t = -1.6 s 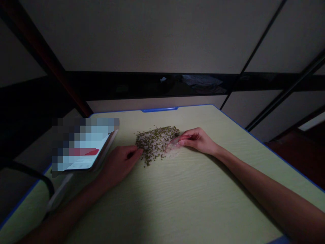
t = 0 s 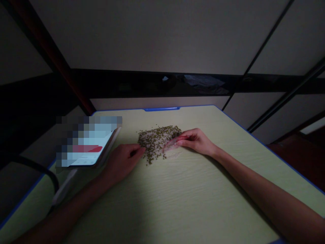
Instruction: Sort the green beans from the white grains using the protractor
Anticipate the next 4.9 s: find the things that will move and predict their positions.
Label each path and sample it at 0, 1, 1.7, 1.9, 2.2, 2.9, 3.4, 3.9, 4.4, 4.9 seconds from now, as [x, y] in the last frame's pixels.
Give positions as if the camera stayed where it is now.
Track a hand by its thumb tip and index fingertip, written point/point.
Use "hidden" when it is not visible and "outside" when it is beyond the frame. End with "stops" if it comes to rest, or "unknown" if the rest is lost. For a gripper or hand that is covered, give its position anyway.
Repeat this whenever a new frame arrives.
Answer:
clear pink plastic protractor: [172, 145] [174, 150] [176, 158] [176, 161] [178, 161] [184, 170] [199, 172] [192, 141] [188, 153] [197, 182]
right hand: [176, 144]/[175, 145] [180, 148]/[181, 148] [182, 154]/[180, 153] [186, 158]/[182, 157] [185, 156]/[181, 155] [189, 165]/[185, 166] [199, 164]/[196, 166] [194, 137]/[192, 135] [189, 151]/[187, 146] [198, 176]/[190, 169]

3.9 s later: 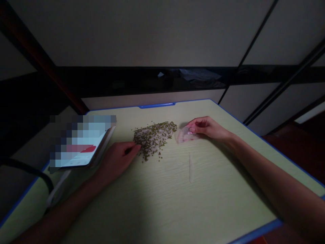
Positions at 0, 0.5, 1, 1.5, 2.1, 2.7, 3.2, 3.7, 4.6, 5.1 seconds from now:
clear pink plastic protractor: [187, 136] [183, 148] [192, 175] [217, 201] [239, 216] [243, 216] [245, 213] [240, 195] [174, 140] [166, 161]
right hand: [188, 132]/[187, 130] [184, 146]/[183, 141] [193, 170]/[186, 163] [216, 193]/[207, 182] [239, 209]/[228, 195] [243, 211]/[232, 197] [249, 210]/[237, 195] [245, 191]/[236, 179] [172, 137]/[175, 133] [168, 157]/[169, 153]

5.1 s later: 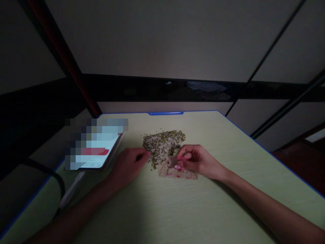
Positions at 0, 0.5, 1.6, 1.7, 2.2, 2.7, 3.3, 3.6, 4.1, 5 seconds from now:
clear pink plastic protractor: [177, 170] [191, 149] [165, 170] [165, 170] [180, 151] [186, 147] [183, 149] [194, 142] [200, 139] [197, 145]
right hand: [179, 166]/[180, 162] [190, 145]/[191, 141] [167, 166]/[168, 161] [165, 167]/[166, 162] [179, 147]/[181, 144] [185, 145]/[187, 141] [184, 147]/[186, 143] [194, 139]/[195, 136] [200, 135]/[201, 133] [197, 141]/[197, 139]

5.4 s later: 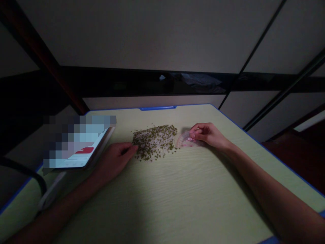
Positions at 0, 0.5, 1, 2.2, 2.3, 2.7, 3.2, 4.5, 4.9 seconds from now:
clear pink plastic protractor: [189, 140] [189, 139] [190, 145] [176, 173] [175, 174] [188, 157] [193, 150] [194, 148] [193, 147]
small cluster of green beans: hidden hidden hidden [168, 180] [166, 183] [163, 187] stops
right hand: [189, 137]/[190, 135] [188, 136]/[190, 136] [188, 142]/[191, 142] [174, 171]/[185, 167] [174, 171]/[184, 166] [187, 155]/[193, 154] [191, 149]/[199, 147] [194, 146]/[200, 143] [191, 144]/[198, 143]

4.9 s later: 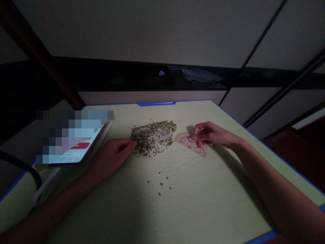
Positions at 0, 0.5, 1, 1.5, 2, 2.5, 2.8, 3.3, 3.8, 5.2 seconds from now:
clear pink plastic protractor: [192, 143] [191, 144] [189, 145] [188, 146] [186, 149] [183, 149] [181, 149] [180, 151] [177, 151] [163, 163]
right hand: [190, 140]/[197, 139] [189, 142]/[195, 140] [186, 143]/[193, 141] [185, 144]/[191, 142] [183, 147]/[190, 144] [181, 147]/[187, 145] [180, 147]/[185, 144] [179, 149]/[183, 147] [175, 149]/[180, 147] [162, 158]/[162, 156]

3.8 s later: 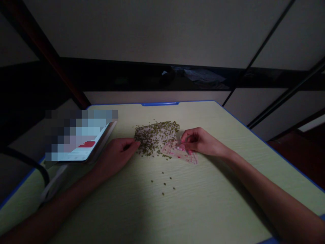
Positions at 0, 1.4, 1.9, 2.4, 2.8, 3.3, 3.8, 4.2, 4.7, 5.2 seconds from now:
clear pink plastic protractor: [181, 151] [167, 163] [165, 180] [196, 142] [193, 142] [184, 158] [169, 185] [199, 188] [168, 202] [152, 188]
small cluster of green beans: [165, 183] [165, 183] [161, 194] [162, 200] [162, 200] [162, 200] [163, 203] [163, 202] [160, 206] [157, 212]
right hand: [178, 149]/[183, 147] [165, 158]/[165, 156] [161, 177]/[161, 172] [193, 140]/[195, 137] [191, 141]/[194, 138] [182, 155]/[186, 152] [169, 181]/[175, 175] [198, 182]/[198, 175] [172, 197]/[173, 187] [158, 182]/[147, 177]

